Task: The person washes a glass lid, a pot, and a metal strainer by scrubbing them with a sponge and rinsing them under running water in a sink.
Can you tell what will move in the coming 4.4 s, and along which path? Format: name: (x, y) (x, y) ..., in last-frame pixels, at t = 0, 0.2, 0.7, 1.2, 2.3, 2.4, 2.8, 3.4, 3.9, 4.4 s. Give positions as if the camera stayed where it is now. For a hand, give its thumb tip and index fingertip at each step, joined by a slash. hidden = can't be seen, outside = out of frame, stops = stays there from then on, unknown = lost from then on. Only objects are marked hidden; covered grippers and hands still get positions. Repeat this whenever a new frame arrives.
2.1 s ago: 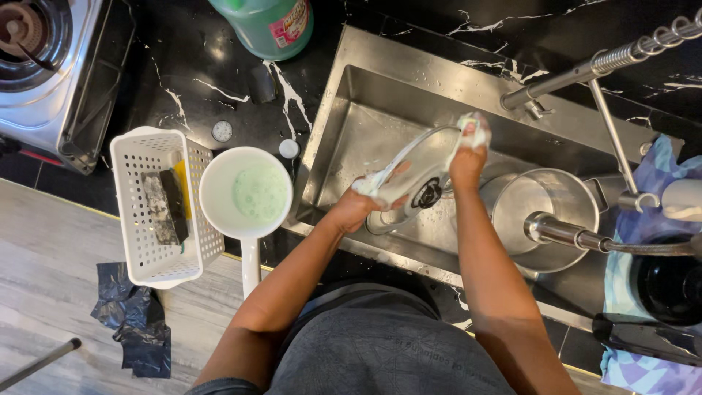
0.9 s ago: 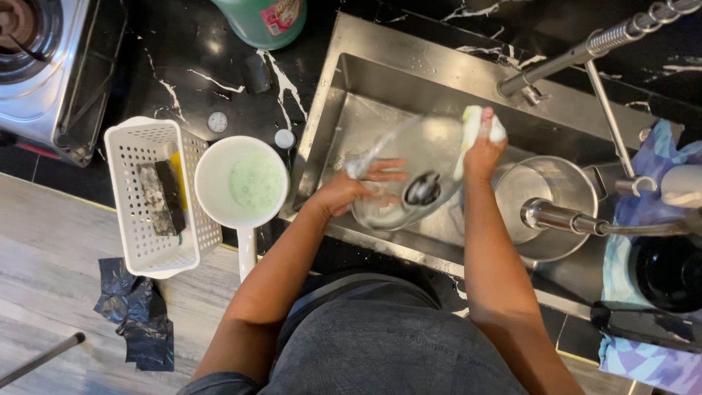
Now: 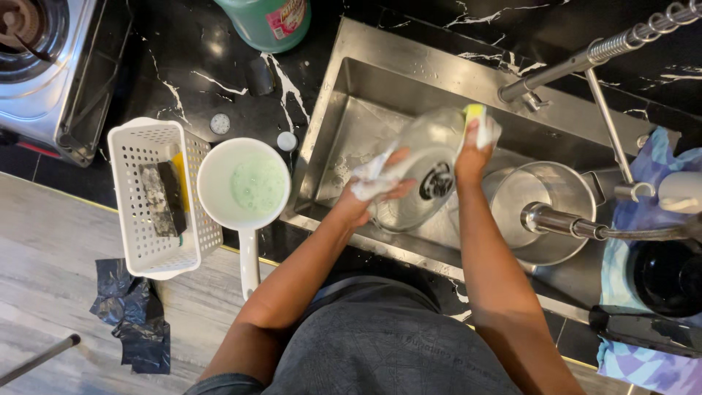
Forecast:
glass lid with black knob: (422, 170) (401, 147) (410, 161) (408, 173) (422, 179) (418, 172) (401, 176) (401, 183) stops
yellow sponge: (477, 121) (437, 159) (485, 146) (470, 142) (423, 132) (396, 158) (433, 141) (400, 151) (397, 160) (390, 168)
left hand: (393, 183)/(394, 148) (374, 147)/(374, 127) (332, 158)/(373, 161) (364, 190)/(368, 151) (389, 194)/(388, 167) (387, 184)/(388, 165) (374, 179)/(369, 157) (375, 182)/(377, 154) (390, 173)/(395, 163) (382, 182)/(383, 165)
right hand: (468, 124)/(473, 117) (426, 163)/(439, 155) (484, 135)/(480, 138) (467, 138)/(470, 140) (415, 134)/(421, 124) (388, 161)/(391, 149) (425, 147)/(432, 134) (405, 153)/(406, 143) (407, 158)/(405, 148) (410, 164)/(403, 153)

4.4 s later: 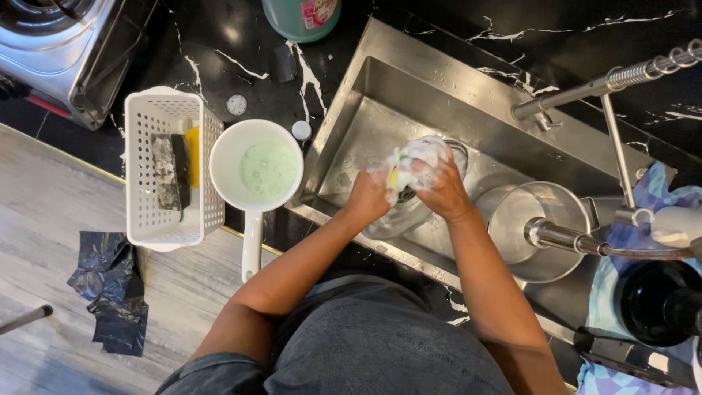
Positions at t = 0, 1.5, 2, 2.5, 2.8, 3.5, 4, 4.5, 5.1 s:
glass lid with black knob: (412, 192) (424, 174) (418, 172) (422, 178) (396, 155) (413, 161) (411, 192) (421, 177) (414, 152)
yellow sponge: (404, 171) (404, 187) (428, 176) (456, 146) (385, 195) (462, 189) (432, 168) (477, 139) (464, 166)
left hand: (394, 184)/(397, 168) (387, 168)/(385, 159) (387, 171)/(387, 158) (391, 174)/(390, 165) (368, 153)/(369, 152) (364, 163)/(373, 144) (404, 212)/(412, 174) (396, 204)/(408, 164) (373, 158)/(385, 136)
right hand: (423, 170)/(419, 158) (398, 193)/(404, 176) (429, 181)/(428, 172) (451, 157)/(460, 140) (379, 217)/(394, 189) (451, 181)/(460, 171) (430, 162)/(438, 142) (473, 146)/(482, 132) (452, 173)/(464, 166)

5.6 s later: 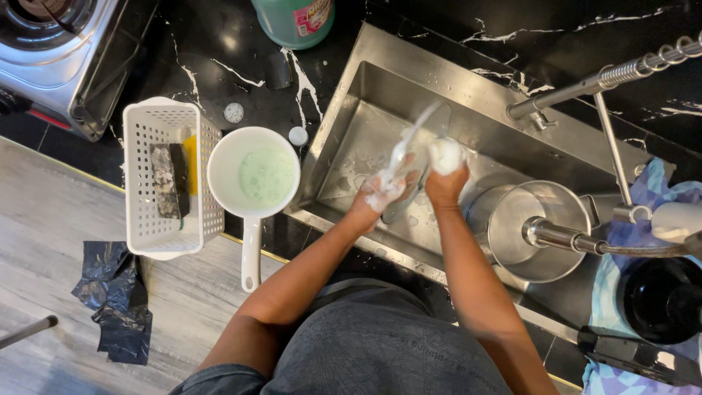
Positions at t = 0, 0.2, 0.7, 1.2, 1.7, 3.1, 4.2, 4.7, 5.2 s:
glass lid with black knob: (414, 162) (423, 186) (417, 184) (410, 182) (396, 146) (420, 174) (434, 177) (443, 191) (453, 190)
yellow sponge: (444, 154) (485, 142) (480, 143) (463, 133) (388, 200) (288, 171) stops
chrome spring faucet sprayer: (556, 236) (556, 236) (556, 236) (556, 236) (556, 236) (556, 236) (556, 236) (540, 228) (539, 227)
left hand: (406, 183)/(410, 169) (401, 206)/(410, 185) (389, 207)/(402, 168) (393, 205)/(405, 171) (368, 152)/(365, 127) (406, 167)/(407, 157) (433, 191)/(432, 181) (438, 205)/(431, 192) (450, 202)/(451, 193)
right hand: (440, 147)/(455, 139) (474, 142)/(484, 136) (490, 136)/(494, 121) (473, 142)/(476, 120) (379, 208)/(390, 191) (546, 174)/(540, 181) (479, 181)/(463, 180) (482, 214)/(493, 210) (488, 226)/(501, 204)

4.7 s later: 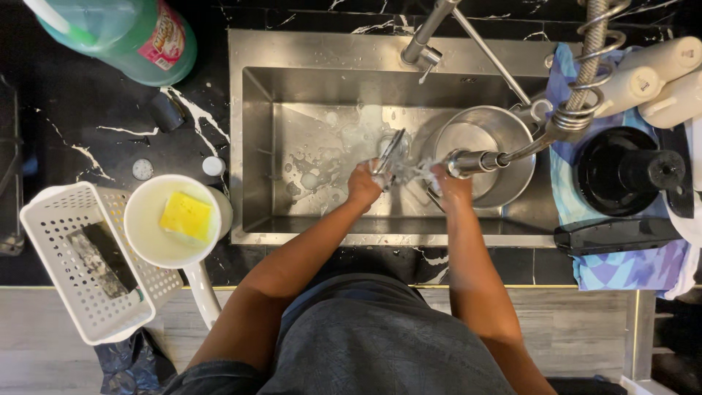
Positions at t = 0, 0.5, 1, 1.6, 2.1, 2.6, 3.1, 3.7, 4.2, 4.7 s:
glass lid with black knob: (388, 160) (397, 155) (368, 149) (395, 149) (380, 167) (388, 168) (391, 164) (399, 159) (380, 168) (369, 161)
chrome spring faucet sprayer: (475, 162) (422, 178) (414, 154) (437, 159) stops
left hand: (387, 176)/(378, 166) (399, 168)/(397, 158) (388, 154)/(379, 145) (388, 158)/(379, 155) (381, 171)/(371, 166) (382, 165)/(376, 160) (342, 130)/(341, 148) (363, 154)/(345, 135) (414, 157)/(410, 128) (364, 177)/(373, 155)
right hand: (436, 166)/(445, 158) (415, 184)/(418, 158) (394, 166)/(409, 136) (436, 134)/(414, 127) (384, 143)/(382, 150) (436, 165)/(437, 159) (445, 167)/(443, 162) (443, 172)/(442, 163) (432, 170)/(429, 160) (402, 142)/(401, 139)

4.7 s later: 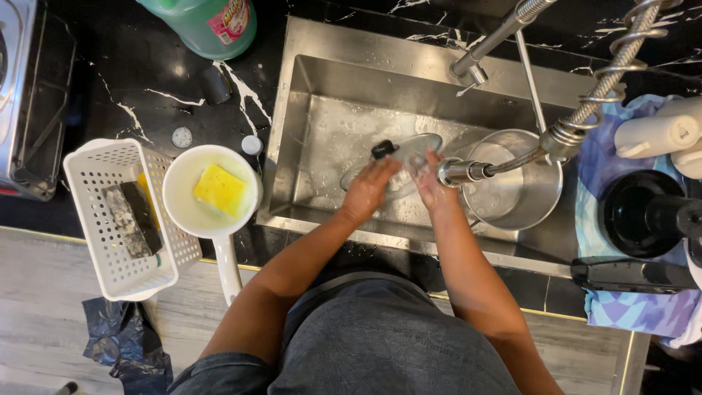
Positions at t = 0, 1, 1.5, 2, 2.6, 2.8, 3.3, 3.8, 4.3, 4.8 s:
glass lid with black knob: (392, 165) (444, 173) (438, 183) (393, 176) (426, 147) (419, 161) (401, 165) (402, 163) (395, 171) (396, 187)
left hand: (385, 179)/(398, 159) (394, 170)/(388, 174) (391, 170)/(384, 163) (359, 160)/(358, 141) (382, 177)/(380, 175) (362, 145)/(360, 137) (418, 183)/(427, 149) (430, 228)/(435, 198) (388, 195)/(392, 185) (415, 186)/(408, 176)
right hand: (426, 153)/(426, 149) (482, 188)/(493, 175) (484, 184)/(500, 158) (439, 182)/(439, 173) (470, 164)/(474, 163) (463, 176)/(467, 170) (446, 182)/(450, 174) (447, 186)/(451, 175) (448, 161)/(442, 166) (431, 167)/(426, 165)

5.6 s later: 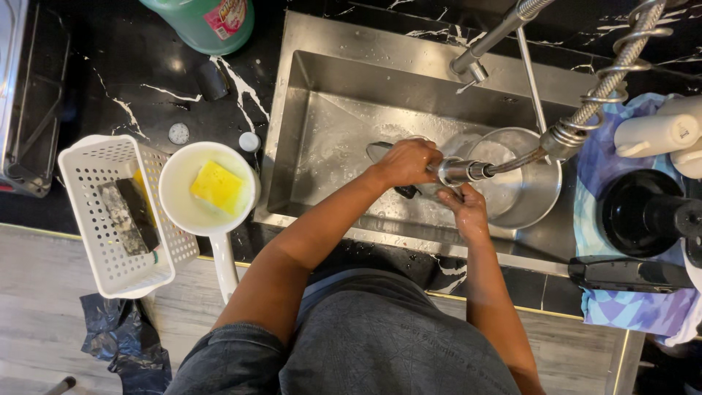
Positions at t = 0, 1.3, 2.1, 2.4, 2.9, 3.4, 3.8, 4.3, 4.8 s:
glass lid with black knob: (415, 176) (409, 154) (391, 170) (391, 168) (424, 153) (401, 159) (394, 169) (385, 183) (393, 140)
left hand: (440, 181)/(431, 166) (360, 146)/(362, 129) (423, 172)/(429, 136) (427, 167)/(427, 132) (373, 197)/(371, 187) (436, 182)/(431, 166) (436, 178)/(455, 141) (360, 134)/(350, 136) (359, 163)/(350, 131)
right hand: (440, 195)/(443, 186) (468, 175)/(474, 164) (444, 182)/(444, 176) (442, 181)/(443, 176) (473, 170)/(472, 166) (451, 172)/(453, 164) (451, 180)/(446, 176) (438, 185)/(433, 177) (424, 151)/(440, 144)

